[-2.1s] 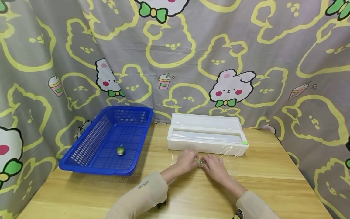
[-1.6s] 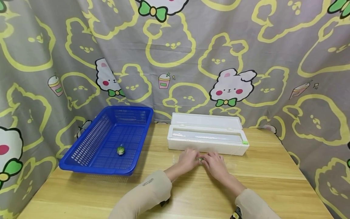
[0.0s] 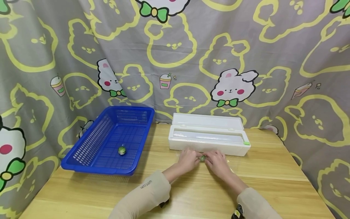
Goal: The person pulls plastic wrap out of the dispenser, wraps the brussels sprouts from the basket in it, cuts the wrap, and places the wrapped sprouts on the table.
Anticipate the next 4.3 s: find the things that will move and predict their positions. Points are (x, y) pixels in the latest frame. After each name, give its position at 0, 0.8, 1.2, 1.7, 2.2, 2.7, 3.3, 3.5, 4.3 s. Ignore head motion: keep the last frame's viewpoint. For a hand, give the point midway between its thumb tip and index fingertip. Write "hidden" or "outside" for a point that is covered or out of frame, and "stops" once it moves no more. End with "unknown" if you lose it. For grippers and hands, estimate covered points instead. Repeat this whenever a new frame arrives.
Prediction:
left hand: (201, 159) (201, 161) (201, 161) (202, 160) (211, 158) (231, 159) (244, 153) (248, 152) (249, 152)
right hand: (205, 159) (230, 144) (248, 141) (247, 144) (247, 144) (247, 144) (247, 145) stops

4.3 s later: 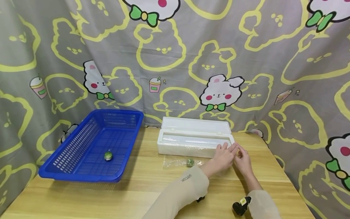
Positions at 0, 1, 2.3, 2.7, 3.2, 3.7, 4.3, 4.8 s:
left hand: (237, 155) (234, 155) (224, 152) (215, 157) (175, 150) (167, 148) (165, 145) (167, 143)
right hand: (236, 150) (236, 149) (236, 148) (235, 148) (235, 148) (235, 148) (236, 148) (227, 151)

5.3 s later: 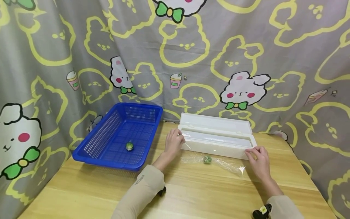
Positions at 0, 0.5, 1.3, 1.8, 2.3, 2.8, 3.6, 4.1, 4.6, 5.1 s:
sheet of clear plastic wrap: (213, 155) (213, 158) (211, 160) (211, 160) (212, 163) (212, 163) (213, 164) (212, 164) (210, 163) (216, 170)
left hand: (185, 141) (186, 144) (184, 154) (185, 159) (185, 158) (185, 159) (193, 157) (203, 164) (204, 164) (208, 166)
right hand: (248, 153) (248, 159) (245, 164) (239, 167) (238, 171) (242, 172) (238, 164) (216, 160) (211, 161) (211, 162)

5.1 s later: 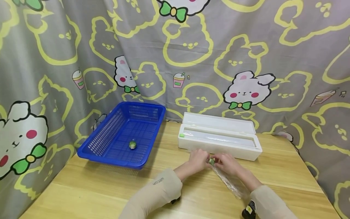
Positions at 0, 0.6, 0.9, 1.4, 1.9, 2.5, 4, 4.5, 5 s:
green brussels sprout: (212, 161) (213, 167) (213, 172) (213, 178) (213, 177) (212, 177) (212, 180) stops
sheet of clear plastic wrap: (218, 170) (215, 182) (215, 184) (212, 186) (211, 188) (209, 186) (214, 172) stops
left hand: (211, 166) (213, 171) (214, 175) (213, 181) (212, 181) (212, 181) (208, 179) (212, 180) (213, 179)
right hand: (213, 162) (214, 171) (215, 175) (215, 182) (216, 191) (209, 197) (215, 178) (215, 176) (218, 179)

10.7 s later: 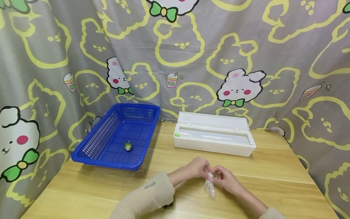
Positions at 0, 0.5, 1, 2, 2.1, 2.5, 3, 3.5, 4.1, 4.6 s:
green brussels sprout: (211, 177) (210, 176) (210, 175) (213, 167) (213, 167) (211, 176) stops
sheet of clear plastic wrap: (210, 184) (210, 183) (210, 181) (213, 167) (213, 167) (210, 176) stops
left hand: (212, 178) (210, 181) (209, 179) (212, 167) (212, 167) (211, 171) (210, 176) (209, 177) (210, 181) (209, 181)
right hand: (212, 179) (211, 177) (211, 179) (214, 170) (214, 171) (211, 180) (210, 185) (215, 178) (210, 178) (209, 178)

